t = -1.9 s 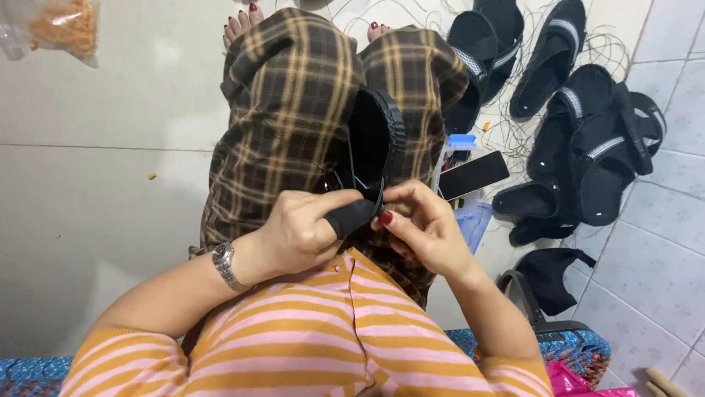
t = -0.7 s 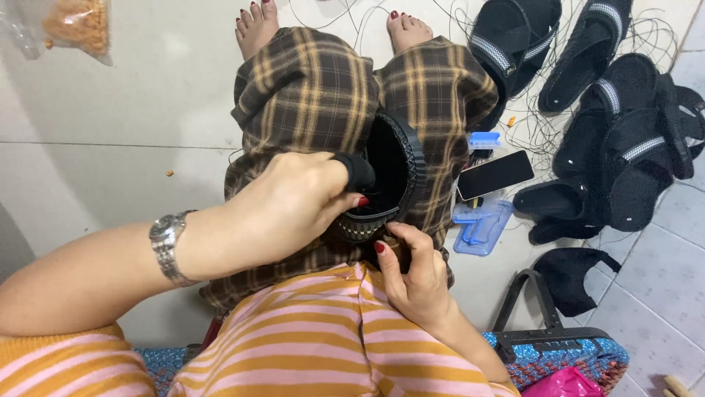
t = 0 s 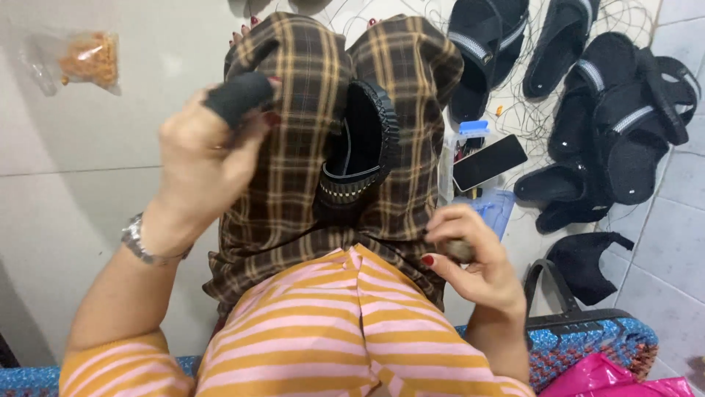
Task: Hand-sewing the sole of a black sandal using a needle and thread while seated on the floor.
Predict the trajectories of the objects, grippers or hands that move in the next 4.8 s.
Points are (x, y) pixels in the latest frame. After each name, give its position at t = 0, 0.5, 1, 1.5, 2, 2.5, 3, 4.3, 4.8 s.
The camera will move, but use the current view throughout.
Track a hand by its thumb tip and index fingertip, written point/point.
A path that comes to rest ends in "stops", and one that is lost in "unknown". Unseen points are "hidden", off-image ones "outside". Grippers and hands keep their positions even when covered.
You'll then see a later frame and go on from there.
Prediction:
wooden-handled sewing awl: (452, 248) (402, 213) (406, 212) (409, 211) (411, 195) (418, 203) (405, 207) (396, 205) (384, 203)
black sewing thread: (319, 149) (321, 150) (297, 147) (371, 193) (313, 136) hidden hidden hidden hidden
left hand: (260, 120)/(269, 88) (292, 152)/(298, 122) (234, 143)/(233, 146) (319, 178)/(340, 191) (233, 86)/(185, 113) (337, 207)/(336, 176) (325, 206)/(328, 183) (337, 208)/(333, 214) (338, 214)/(335, 223)
right hand: (428, 261)/(430, 240) (419, 219)/(401, 179) (638, 217)/(663, 193) (386, 205)/(391, 196) (424, 216)/(410, 184) (410, 213)/(388, 183) (410, 219)/(385, 180) (405, 221)/(387, 194) (386, 209)/(372, 191)

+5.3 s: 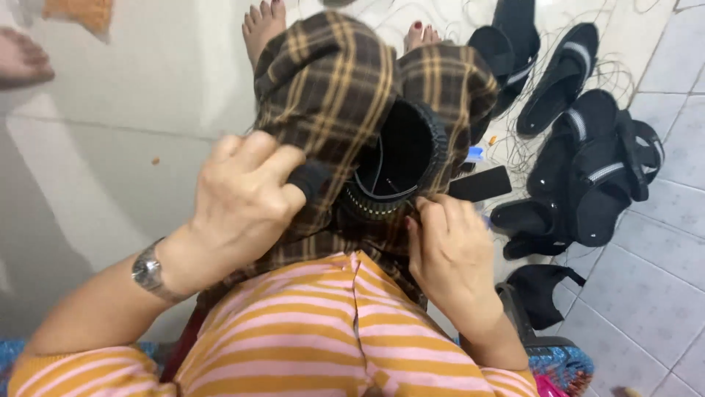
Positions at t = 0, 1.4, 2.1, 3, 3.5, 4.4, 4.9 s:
wooden-handled sewing awl: (416, 212) (460, 250) (428, 224) (512, 223) (445, 249) (493, 198) (447, 225)
black sewing thread: (377, 182) (430, 235) (402, 199) (458, 201) (412, 221) hidden hidden
left hand: (299, 165)/(291, 192) (359, 170)/(382, 157) (357, 179)/(371, 164) (333, 224)/(288, 213) (324, 222)/(269, 200) (315, 84)/(309, 89) (379, 216)/(388, 177)
right hand: (405, 214)/(415, 199) (427, 252)/(427, 244) (432, 207)/(433, 199) (496, 198)/(497, 202) (420, 238)/(422, 234) (466, 196)/(505, 160) (434, 230)/(426, 196)

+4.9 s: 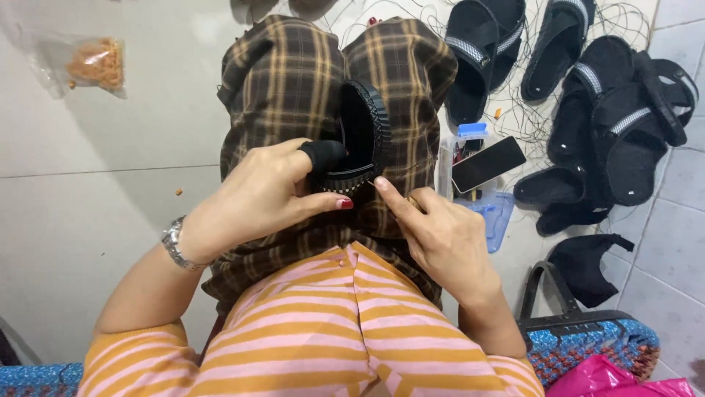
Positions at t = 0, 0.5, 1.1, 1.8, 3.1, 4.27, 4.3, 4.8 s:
wooden-handled sewing awl: (410, 203) (411, 206) (382, 209) (394, 207) (385, 203) (421, 204) (426, 208) (397, 207)
black sewing thread: hidden hidden hidden (355, 183) (346, 164) (338, 157) (339, 156) (365, 177)
left hand: (336, 205)/(338, 167) (339, 212)/(347, 202) (339, 206)/(346, 209) (350, 216)/(354, 204) (322, 163)/(328, 155) (316, 163)/(320, 149) (317, 163)/(321, 150) (313, 167)/(319, 151)
right hand: (402, 211)/(380, 178) (402, 221)/(385, 176) (389, 212)/(368, 193) (400, 220)/(390, 195) (377, 206)/(383, 186) (429, 202)/(420, 168) (422, 197)/(418, 167) (391, 183)/(390, 176)

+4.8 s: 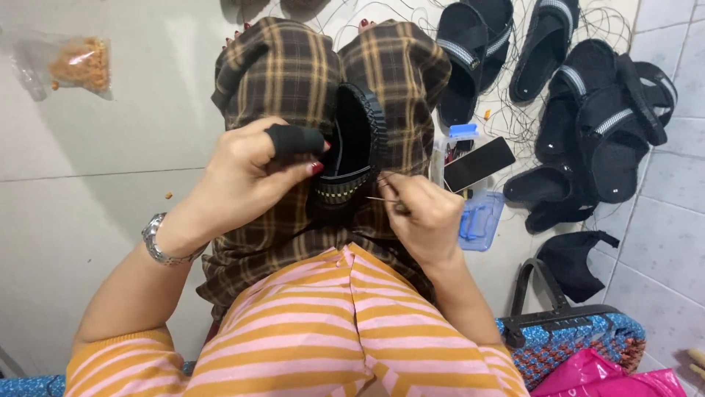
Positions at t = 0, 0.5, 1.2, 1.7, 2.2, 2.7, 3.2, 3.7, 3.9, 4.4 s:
wooden-handled sewing awl: (394, 205) (662, 235) (404, 209) (390, 192) (415, 196) (415, 197) (399, 194) (392, 197) (385, 197) (385, 187)
black sewing thread: (363, 176) (325, 163) (336, 152) hidden hidden hidden (259, 111) (259, 111) (259, 111) (330, 167)
left hand: (312, 167)/(319, 150) (279, 165)/(294, 134) (312, 110)/(339, 116) (309, 155)/(287, 76) (336, 206)/(323, 180) (355, 213)/(345, 214) (349, 203)/(341, 212) (342, 207)/(333, 221) (338, 206)/(329, 222) (279, 181)/(274, 191)
right hand: (388, 182)/(388, 175) (648, 212)/(682, 191) (373, 196)/(376, 199) (408, 214)/(386, 178) (414, 211)/(384, 175) (414, 214)/(385, 175) (406, 198)/(385, 178) (401, 194)/(375, 181) (392, 196)/(367, 185) (382, 193)/(386, 178)

